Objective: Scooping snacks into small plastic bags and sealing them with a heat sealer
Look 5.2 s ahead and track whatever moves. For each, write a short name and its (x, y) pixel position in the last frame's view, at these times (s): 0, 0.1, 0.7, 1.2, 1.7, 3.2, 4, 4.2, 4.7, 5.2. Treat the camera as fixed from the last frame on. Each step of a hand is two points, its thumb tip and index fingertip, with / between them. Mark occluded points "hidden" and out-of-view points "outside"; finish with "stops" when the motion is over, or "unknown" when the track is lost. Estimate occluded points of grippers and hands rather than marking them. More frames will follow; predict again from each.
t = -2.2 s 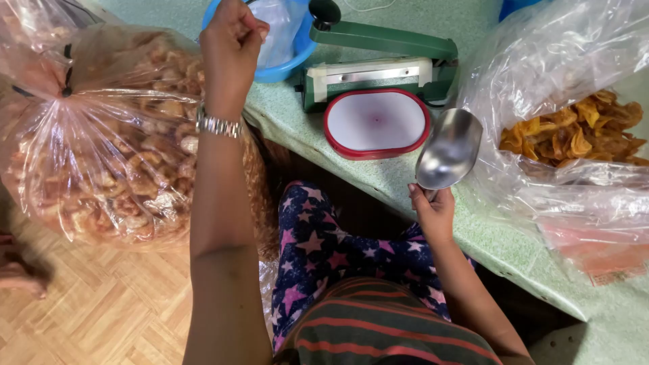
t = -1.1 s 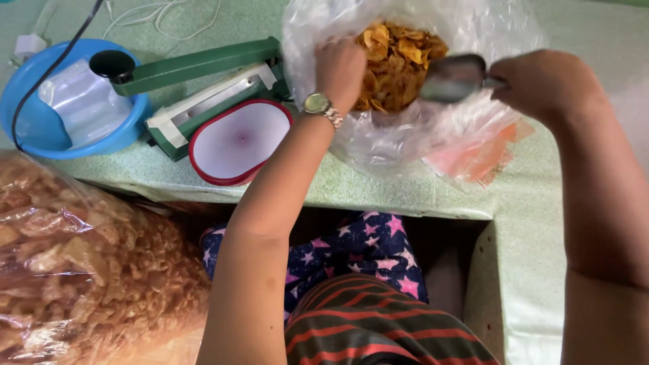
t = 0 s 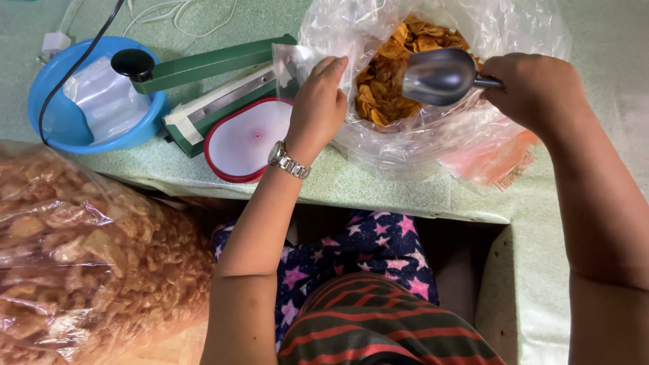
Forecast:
metal scoop: (444, 77) (438, 78) (425, 106) (436, 107) (410, 105) (423, 76) (510, 83) (490, 90) (454, 74) (465, 55)
small clear plastic bag: (302, 69) (296, 71) (293, 83) (324, 99) (346, 70) (367, 90) (433, 86) (426, 91) (410, 87) (408, 68)
left hand: (334, 93)/(343, 58) (337, 97)/(349, 63) (338, 117)/(349, 81) (369, 96)/(372, 98) (366, 88)/(367, 86) (356, 76)/(367, 74) (415, 82)/(440, 57) (420, 91)/(431, 80) (412, 79)/(410, 72) (400, 68)/(399, 57)
right hand: (491, 90)/(494, 83) (488, 91)/(491, 84) (465, 113)/(475, 128) (486, 101)/(491, 107) (437, 131)/(443, 121) (436, 110)/(439, 95) (546, 104)/(546, 87) (521, 102)/(520, 91) (492, 78)/(487, 60) (505, 53)/(498, 47)

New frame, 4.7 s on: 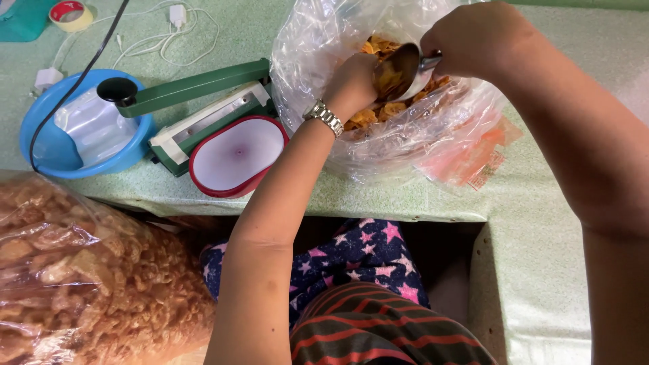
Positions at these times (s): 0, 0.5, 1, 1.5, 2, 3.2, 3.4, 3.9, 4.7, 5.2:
metal scoop: (406, 72) (410, 53) (449, 31) (383, 95) stops
small clear plastic bag: (377, 89) (374, 73) (353, 65) (336, 65) (348, 68) (287, 107) (283, 108) (283, 111) (312, 111) (261, 120)
left hand: (378, 82)/(376, 76) (367, 73)/(366, 63) (347, 51)/(351, 45) (347, 61)/(336, 37) (344, 66)/(329, 16) (306, 137)/(285, 106) (302, 139)/(281, 107) (309, 140)/(277, 107) (317, 144)/(293, 107) (278, 153)/(251, 110)
right hand: (444, 75)/(439, 59) (449, 51)/(443, 46) (482, 52)/(484, 47) (406, 114)/(410, 100) (359, 69)/(369, 43) (360, 103)/(360, 95) (360, 103)/(359, 98) (363, 112)/(357, 105) (345, 67)/(354, 48) (295, 63)/(284, 39)

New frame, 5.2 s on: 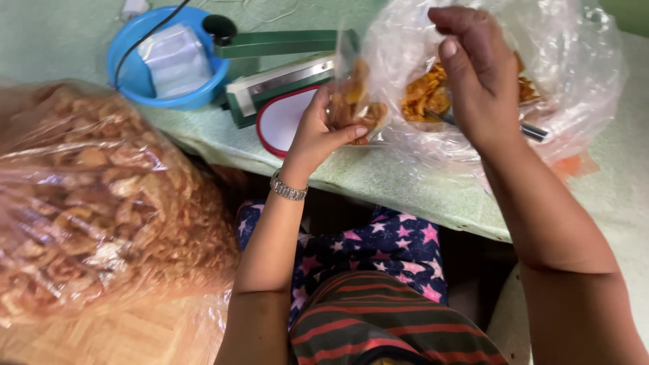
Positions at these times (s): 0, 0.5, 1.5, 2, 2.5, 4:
small clear plastic bag: (354, 96) (297, 99) (290, 102) (256, 83) (277, 98) (312, 93)
green heat sealer: (284, 66) (284, 66) (284, 66) (284, 66) (284, 66) (296, 49)
left hand: (360, 133)/(347, 83) (316, 126)/(283, 67) (283, 69)/(283, 65) (196, 85)/(196, 85) (216, 74)/(213, 76) outside/(248, 25)
right hand: (443, 44)/(434, 16) (319, 105)/(310, 65) (295, 68)/(296, 67) (220, 31)/(221, 27) (249, 34)/(258, 40) (291, 26)/(302, 35)

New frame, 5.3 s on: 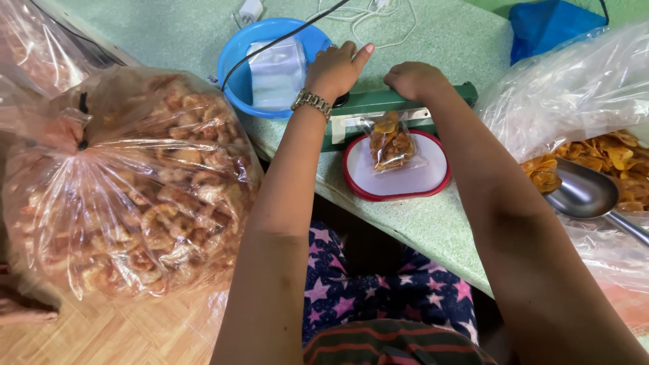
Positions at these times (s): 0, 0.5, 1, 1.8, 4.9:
small clear plastic bag: (392, 143) (394, 160) (378, 170) (371, 192) hidden
green heat sealer: (396, 112) (384, 126) (387, 139) stops
left hand: (369, 49)/(351, 64) (362, 27)/(368, 25) (354, 146)/(349, 133) (383, 195)/(359, 160) (292, 127)/(296, 121)
right hand: (390, 80)/(390, 88) (395, 79)/(398, 88) (407, 135)/(411, 134) (381, 198)/(400, 164) unknown

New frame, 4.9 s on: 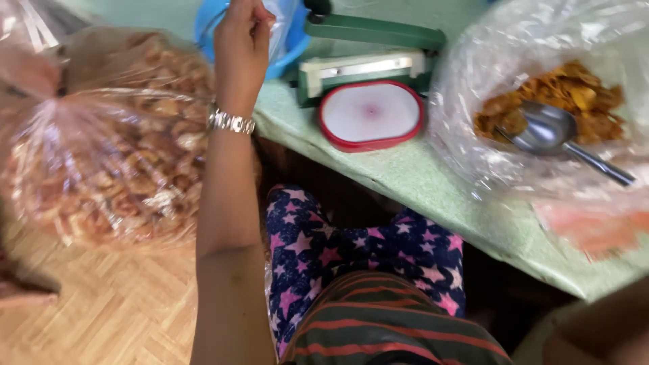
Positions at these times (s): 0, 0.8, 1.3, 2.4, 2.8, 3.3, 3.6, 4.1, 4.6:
metal scoop: (548, 129) outside (586, 126) (553, 111) (600, 125) outside outside (638, 118) (641, 112)
small clear plastic bag: (281, 25) (463, 86) (418, 93) (461, 109) (469, 99) (550, 120) (551, 119) (533, 113) (539, 111)
left hand: (264, 28)/(266, 17) (480, 110)/(485, 102) (476, 117)/(479, 106) (476, 99)/(486, 96) (492, 108)/(513, 88) (534, 121)/(573, 93) (540, 118)/(571, 91) (533, 101)/(540, 96) (550, 107)/(549, 105)

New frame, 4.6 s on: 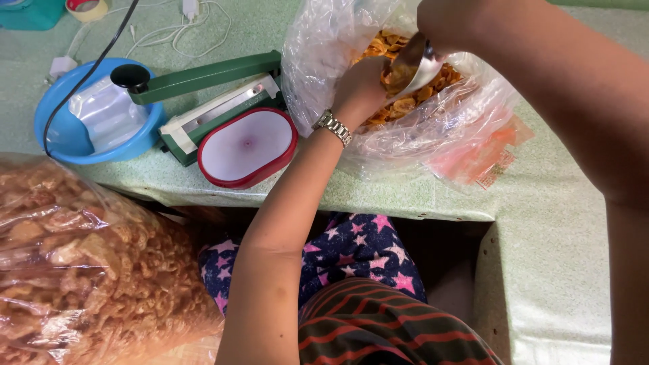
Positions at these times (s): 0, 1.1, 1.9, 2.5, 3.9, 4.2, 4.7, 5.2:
metal scoop: (414, 66) (401, 71) stops
small clear plastic bag: (383, 86) (355, 98) (370, 89) (313, 77) (376, 74) (344, 78) (290, 91) (313, 102)
left hand: (388, 80)/(388, 78) (388, 101)/(385, 103) (371, 58)/(367, 37) (320, 81)/(317, 66) (374, 105)/(362, 61) (360, 118)/(322, 55) (306, 117)/(277, 75) (324, 139)/(291, 93)
right hand: (437, 51)/(438, 44) (417, 104)/(408, 71) (388, 81)/(390, 76) (401, 109)/(377, 91) (466, 19)/outside (372, 94)/(360, 54) (362, 122)/(356, 106) (385, 44)/(387, 37)

